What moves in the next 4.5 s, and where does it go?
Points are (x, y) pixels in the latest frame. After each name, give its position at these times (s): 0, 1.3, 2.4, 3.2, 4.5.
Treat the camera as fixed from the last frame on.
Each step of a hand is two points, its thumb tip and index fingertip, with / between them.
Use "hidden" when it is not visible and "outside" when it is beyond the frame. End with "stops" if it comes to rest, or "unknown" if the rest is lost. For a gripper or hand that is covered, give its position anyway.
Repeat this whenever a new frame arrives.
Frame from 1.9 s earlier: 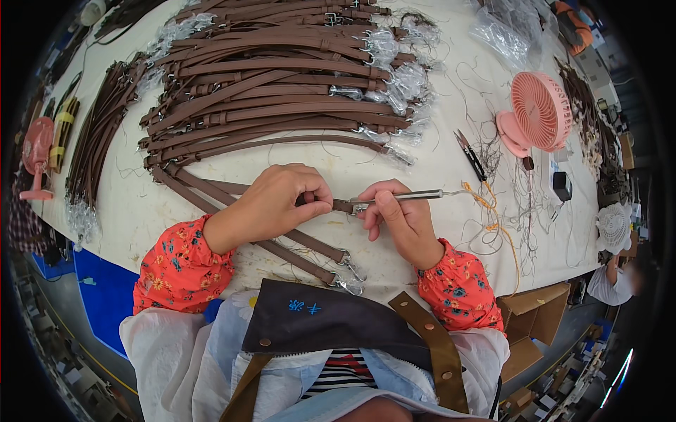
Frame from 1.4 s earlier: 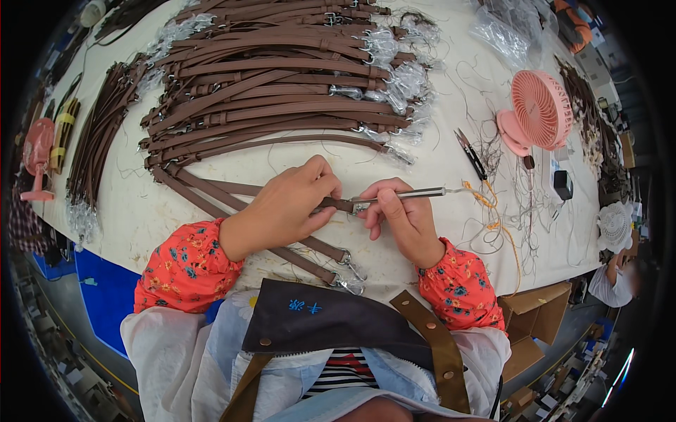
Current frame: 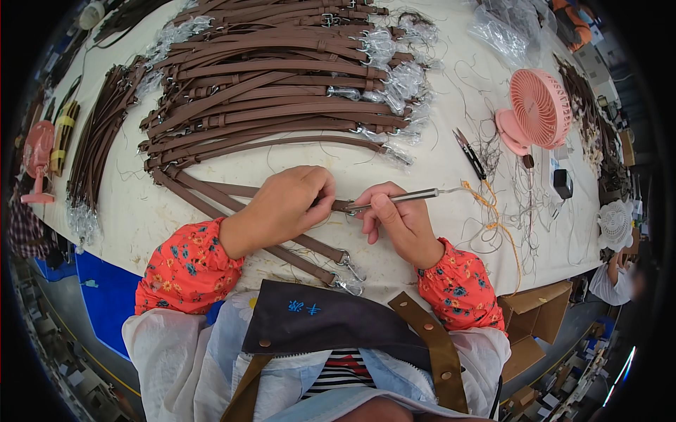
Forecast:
corded metal heat pen: (395, 199) (417, 183) (395, 201) hidden (395, 198)
left hand: (324, 202)/(321, 193) (336, 221)/(343, 202) (332, 208)/(329, 203) stops
right hand: (376, 197)/(359, 206) (411, 175)/(386, 169) (378, 197)/(359, 209) unknown

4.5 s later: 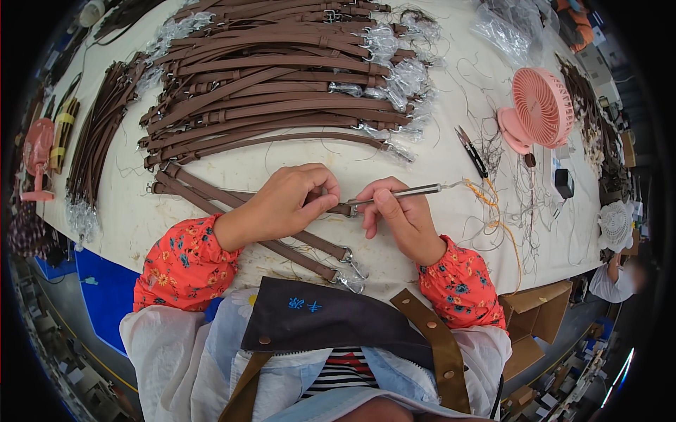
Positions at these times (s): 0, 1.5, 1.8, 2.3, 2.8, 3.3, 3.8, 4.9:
corded metal heat pen: (397, 195) (382, 199) (417, 202) (423, 185) (414, 192) (413, 192) stops
brown leather strap with clasps: (251, 198) (276, 220) stops
brown leather strap with clasps: (277, 136) (267, 185) stops
left hand: (331, 201)/(328, 197) (339, 209)/(347, 189) (345, 214)/(354, 190) (345, 199)/(345, 194) (340, 201)/(336, 199) (342, 207)/(338, 203) (344, 215)/(340, 203) (341, 210)/(339, 204)
right hand: (380, 192)/(360, 201) (372, 198)/(366, 187) (408, 205)/(402, 197) (415, 177)/(393, 173) (396, 186)/(378, 203) (394, 187)/(376, 200) (394, 188)/(378, 195) (391, 191)/(375, 209)

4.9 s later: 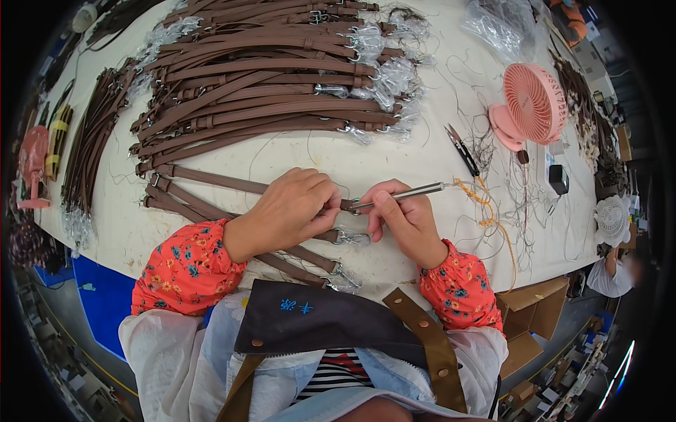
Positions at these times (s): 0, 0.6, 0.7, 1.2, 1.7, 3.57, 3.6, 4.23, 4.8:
corded metal heat pen: (399, 196) (408, 192) (410, 191) (415, 183) (409, 187) (402, 195) (403, 195) stops
left hand: (331, 212)/(328, 206) (327, 204)/(328, 187) (328, 214)/(329, 200) (341, 219)/(347, 202) (337, 205)/(338, 199) (334, 200)/(331, 196) (333, 197)/(330, 191) (334, 204)/(339, 195) (335, 201)/(337, 196)
right hand: (379, 192)/(364, 211) (391, 185)/(372, 194) (394, 185)/(374, 190) (405, 178)/(383, 167) (400, 180)/(376, 189) (385, 190)/(371, 223) (386, 189)/(371, 222) (396, 183)/(372, 193) (393, 182)/(372, 208)

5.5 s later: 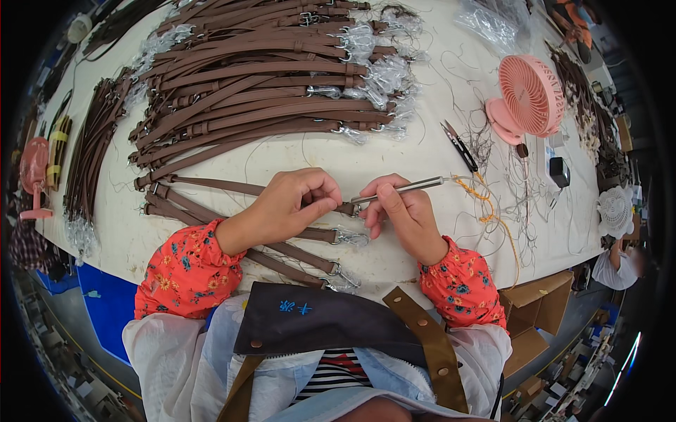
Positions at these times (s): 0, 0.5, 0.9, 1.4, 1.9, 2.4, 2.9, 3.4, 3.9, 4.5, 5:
corded metal heat pen: (398, 191) (401, 189) (396, 202) (411, 190) (407, 189) (405, 192) (376, 207) (393, 199) (410, 193) (393, 199) (392, 200)
brown leather strap with clasps: (258, 191) (255, 190) (258, 219) stops
brown leather strap with clasps: hidden hidden hidden hidden (288, 148) (293, 200) (253, 190) (253, 186) stops
brown leather strap with clasps: hidden (243, 140) (243, 140) (239, 143) (236, 156) (244, 154) stops
left hand: (332, 204)/(331, 201) (326, 204)/(329, 198) (309, 180)/(325, 154) (300, 144)/(311, 107) (304, 151)/(306, 131) (325, 217)/(344, 207) (243, 176)/(241, 162) (336, 215)/(345, 203) (332, 206)/(329, 200) (328, 197)/(325, 193) (329, 198)/(326, 194)
right hand: (383, 185)/(363, 195) (386, 183)/(366, 193) (374, 193)/(369, 192) (388, 177)/(387, 166) (382, 180)/(385, 168) (384, 184)/(385, 175) (354, 214)/(353, 196) (369, 199)/(369, 183) (388, 185)/(374, 170) (366, 202)/(352, 205) unknown

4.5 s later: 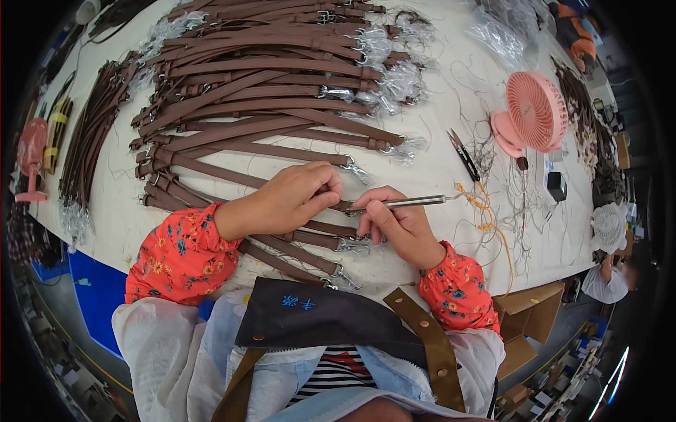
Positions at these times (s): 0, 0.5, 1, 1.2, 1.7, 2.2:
left hand: (333, 198)/(331, 193) (334, 198)/(332, 194) (333, 198)/(331, 194) (334, 201)/(331, 193) (334, 199)/(331, 193) (330, 180)/(328, 174)

